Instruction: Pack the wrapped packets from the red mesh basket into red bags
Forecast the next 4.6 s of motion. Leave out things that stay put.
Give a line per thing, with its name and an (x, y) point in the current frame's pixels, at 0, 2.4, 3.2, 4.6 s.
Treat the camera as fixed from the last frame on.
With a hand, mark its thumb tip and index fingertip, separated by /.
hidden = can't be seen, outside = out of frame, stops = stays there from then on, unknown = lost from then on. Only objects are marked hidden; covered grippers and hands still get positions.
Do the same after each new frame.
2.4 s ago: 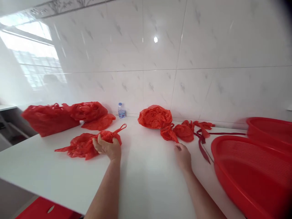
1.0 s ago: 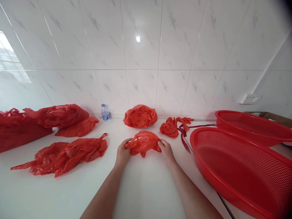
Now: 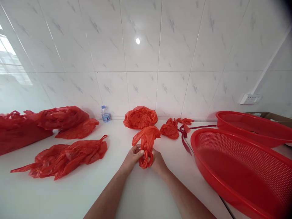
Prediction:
red plastic bag: (146, 146) (144, 161) (146, 159) (149, 164)
left hand: (143, 150)/(146, 148) (131, 160)/(135, 150) unknown
right hand: (144, 157)/(144, 155) (150, 167)/(148, 164) (155, 158)/(154, 150) (157, 150)/(155, 148)

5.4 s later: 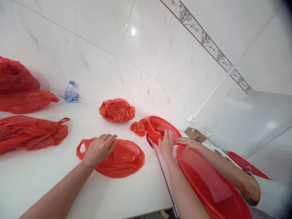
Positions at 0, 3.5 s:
handful of wrapped packets: (161, 132) (176, 152)
left hand: (114, 141)/(116, 137) (101, 143)/(103, 141)
right hand: (161, 140)/(165, 131) (173, 155)/(174, 154)

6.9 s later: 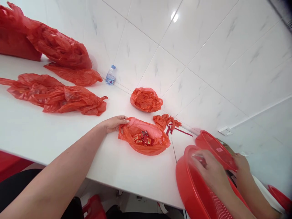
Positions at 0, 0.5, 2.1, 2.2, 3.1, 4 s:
red plastic bag: (145, 137) (142, 137) (147, 138) (155, 137) hidden (149, 134)
handful of wrapped packets: (143, 138) (143, 138) (143, 138) (148, 135) hidden hidden
left hand: (131, 122)/(130, 122) (131, 122)/(129, 122) (134, 121)/(133, 116) (143, 113)/(141, 108) (138, 131)/(128, 115) (142, 123)/(143, 122)
right hand: (193, 156)/(190, 156) (157, 139)/(154, 131) (168, 146)/(167, 146) (182, 139)/(183, 137) unknown

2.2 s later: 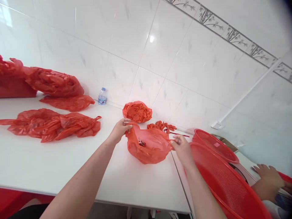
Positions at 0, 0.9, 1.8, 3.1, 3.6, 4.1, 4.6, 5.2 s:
red plastic bag: (148, 145) hidden (143, 143) (147, 153) (146, 154) (146, 157) (145, 159) (146, 163)
left hand: (133, 126)/(132, 121) (131, 142)/(121, 130) (135, 135)/(136, 133) (142, 140)/(140, 141) (138, 134)/(135, 143) (141, 137)/(139, 140) (146, 142)/(144, 141) (145, 140)/(148, 140)

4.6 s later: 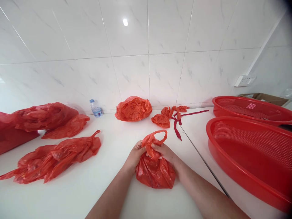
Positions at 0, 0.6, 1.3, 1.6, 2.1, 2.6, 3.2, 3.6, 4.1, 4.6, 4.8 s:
red plastic bag: (155, 167) (156, 171) (155, 170) (157, 172) (156, 168) (154, 156) (160, 158) (140, 169) (47, 191) (46, 178) (55, 175)
left hand: (149, 146)/(148, 144) (147, 143)/(153, 140) (145, 142)/(151, 140) (155, 149)/(159, 144) (148, 144)/(151, 139) (137, 144)/(142, 151) (160, 162)/(157, 141) (131, 167)/(139, 158) (84, 175)/(86, 161) (89, 160)/(88, 154) (103, 158)/(104, 153)

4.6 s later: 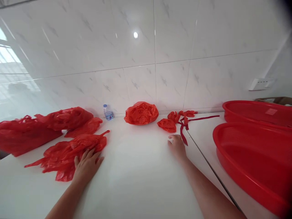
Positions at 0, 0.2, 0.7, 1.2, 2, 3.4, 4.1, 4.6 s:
red plastic bag: (68, 169) (75, 167) stops
red plastic bag: (167, 125) (167, 125) (159, 134) (155, 140) (153, 142) (153, 135) (157, 137) (147, 125)
left hand: (101, 158)/(100, 153) (112, 157)/(114, 152) (146, 151)/(142, 141) (147, 145)/(148, 145) unknown
right hand: (170, 141)/(169, 138) (169, 139)/(170, 132) (164, 140)/(164, 135) (168, 140)/(165, 139) (157, 145)/(159, 139) (171, 135)/(172, 137) (157, 150)/(153, 150) (167, 137)/(164, 134)

